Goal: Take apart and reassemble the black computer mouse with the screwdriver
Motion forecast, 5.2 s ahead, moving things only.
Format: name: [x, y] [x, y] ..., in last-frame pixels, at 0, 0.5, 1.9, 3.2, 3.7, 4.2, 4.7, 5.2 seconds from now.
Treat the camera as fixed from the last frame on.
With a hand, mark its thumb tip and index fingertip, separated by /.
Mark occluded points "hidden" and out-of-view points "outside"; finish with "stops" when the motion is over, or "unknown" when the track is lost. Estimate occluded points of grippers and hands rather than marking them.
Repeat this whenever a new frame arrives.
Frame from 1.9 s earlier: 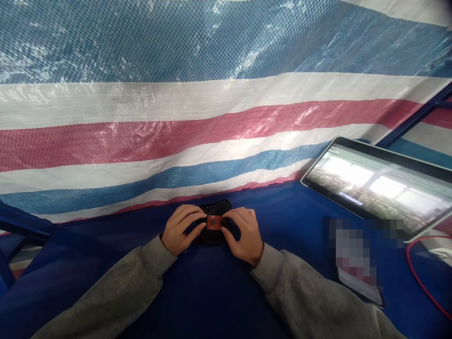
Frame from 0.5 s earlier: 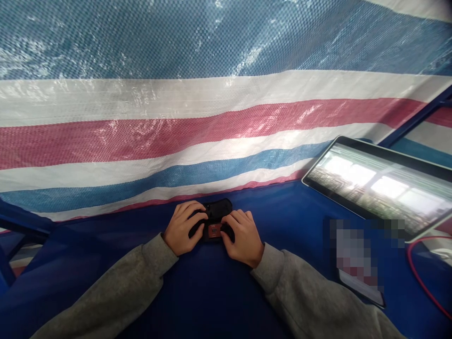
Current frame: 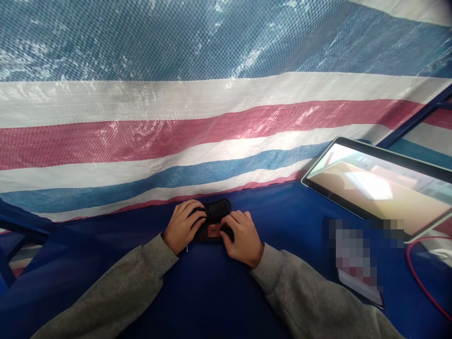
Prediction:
black mouse top shell: [215, 208] [213, 204] [211, 224] stops
left hand: [203, 218]/[205, 217] [200, 215]/[203, 212] [212, 239]/[213, 209] [210, 239]/[212, 212] stops
right hand: [224, 232]/[223, 228] [229, 223]/[225, 210] [213, 237]/[213, 214] [217, 236]/[213, 216] stops

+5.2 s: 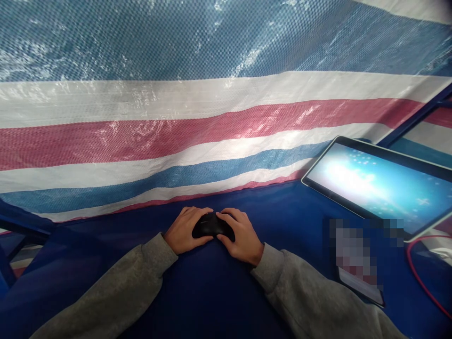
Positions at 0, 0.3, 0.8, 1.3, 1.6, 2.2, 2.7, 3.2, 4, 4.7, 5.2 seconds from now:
screwdriver with clear and red handle: hidden hidden hidden hidden hidden [189, 243] [184, 224] [195, 213] stops
left hand: [212, 237]/[213, 212] [212, 237]/[213, 213] [211, 237]/[211, 212] [211, 236]/[212, 214] [209, 228]/[211, 212] [198, 209]/[201, 205] [187, 210]/[188, 207] [188, 199]/[186, 195] [189, 206]/[184, 200] [186, 206]/[180, 200] [186, 205]/[179, 200]
right hand: [220, 235]/[215, 216] [219, 235]/[215, 215] [220, 235]/[216, 216] [225, 236]/[216, 214] [224, 230]/[217, 211] [217, 231]/[214, 211] [218, 230]/[213, 214] [221, 233]/[214, 218] [215, 231]/[218, 234] [222, 228]/[217, 228] [227, 225]/[219, 226]

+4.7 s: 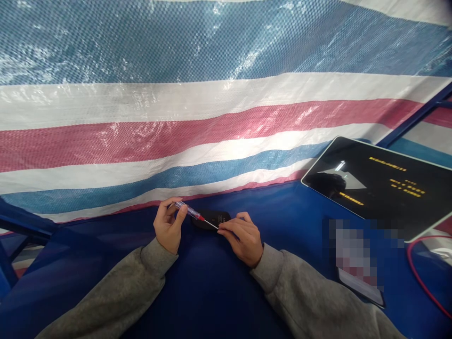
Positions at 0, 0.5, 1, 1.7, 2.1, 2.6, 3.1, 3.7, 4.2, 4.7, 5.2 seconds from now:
screwdriver with clear and red handle: [196, 215] [196, 213] [198, 213] [201, 215] [202, 217] [187, 198] [195, 200] [197, 202] [185, 196] stops
left hand: [186, 207]/[180, 201] [186, 206]/[179, 201] [187, 207]/[179, 204] [190, 209]/[182, 207] [192, 212]/[182, 210] [178, 189]/[177, 182] [193, 194]/[201, 190] [197, 197]/[204, 191] [188, 187]/[189, 188] [181, 184]/[186, 187] [184, 186]/[185, 187]
right hand: [222, 228]/[217, 229] [226, 225]/[219, 227] [224, 225]/[225, 229] [228, 223]/[228, 228] [229, 223]/[231, 229] [212, 237]/[215, 208] [217, 232]/[212, 213] stops

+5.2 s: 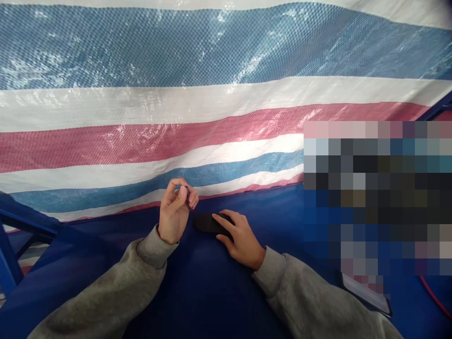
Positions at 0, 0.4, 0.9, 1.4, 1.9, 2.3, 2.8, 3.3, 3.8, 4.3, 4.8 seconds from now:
left hand: [187, 187]/[188, 188] [187, 190]/[189, 189] [186, 187]/[191, 190] [186, 186]/[192, 190] [187, 186]/[196, 187] [184, 185]/[195, 194] stops

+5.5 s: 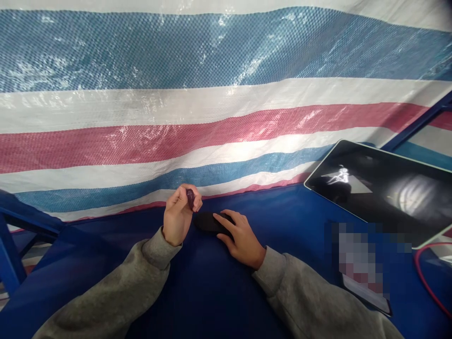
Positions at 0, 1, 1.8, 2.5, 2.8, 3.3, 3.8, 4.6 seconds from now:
screwdriver with clear and red handle: [191, 198] [175, 188] [187, 216] [187, 220] [187, 221] [186, 223] hidden hidden
left hand: [185, 187]/[195, 194] [185, 182]/[184, 188] [192, 214]/[196, 200] [209, 225]/[210, 213] [208, 223]/[209, 218] [194, 213]/[191, 207] [203, 222]/[206, 215] [206, 228]/[210, 219]
right hand: [220, 234]/[213, 215] [221, 233]/[214, 215] [223, 236]/[214, 214] [224, 223]/[221, 211] [223, 225]/[220, 214] [217, 238]/[215, 216] [223, 229]/[218, 214] [226, 226]/[217, 220]

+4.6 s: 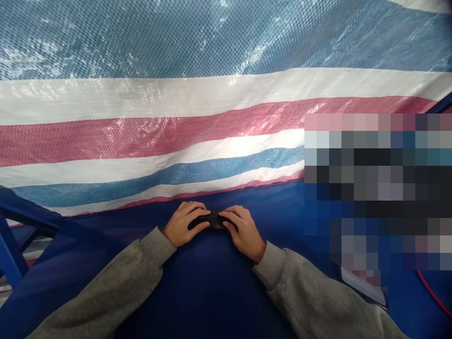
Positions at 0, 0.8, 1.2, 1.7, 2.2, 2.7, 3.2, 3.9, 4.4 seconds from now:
screwdriver with clear and red handle: hidden hidden hidden [183, 244] [186, 221] [195, 187] [200, 189] [198, 192] [193, 188]
left hand: [207, 223]/[210, 214] [208, 229]/[211, 213] [207, 227]/[210, 210] [205, 214]/[207, 206] [198, 203]/[187, 208] [203, 176]/[195, 178] [206, 182]/[198, 184] [202, 184]/[204, 178] [191, 174]/[204, 185]
right hand: [226, 221]/[217, 215] [223, 231]/[215, 213] [221, 227]/[219, 209] [219, 227]/[217, 207] stops

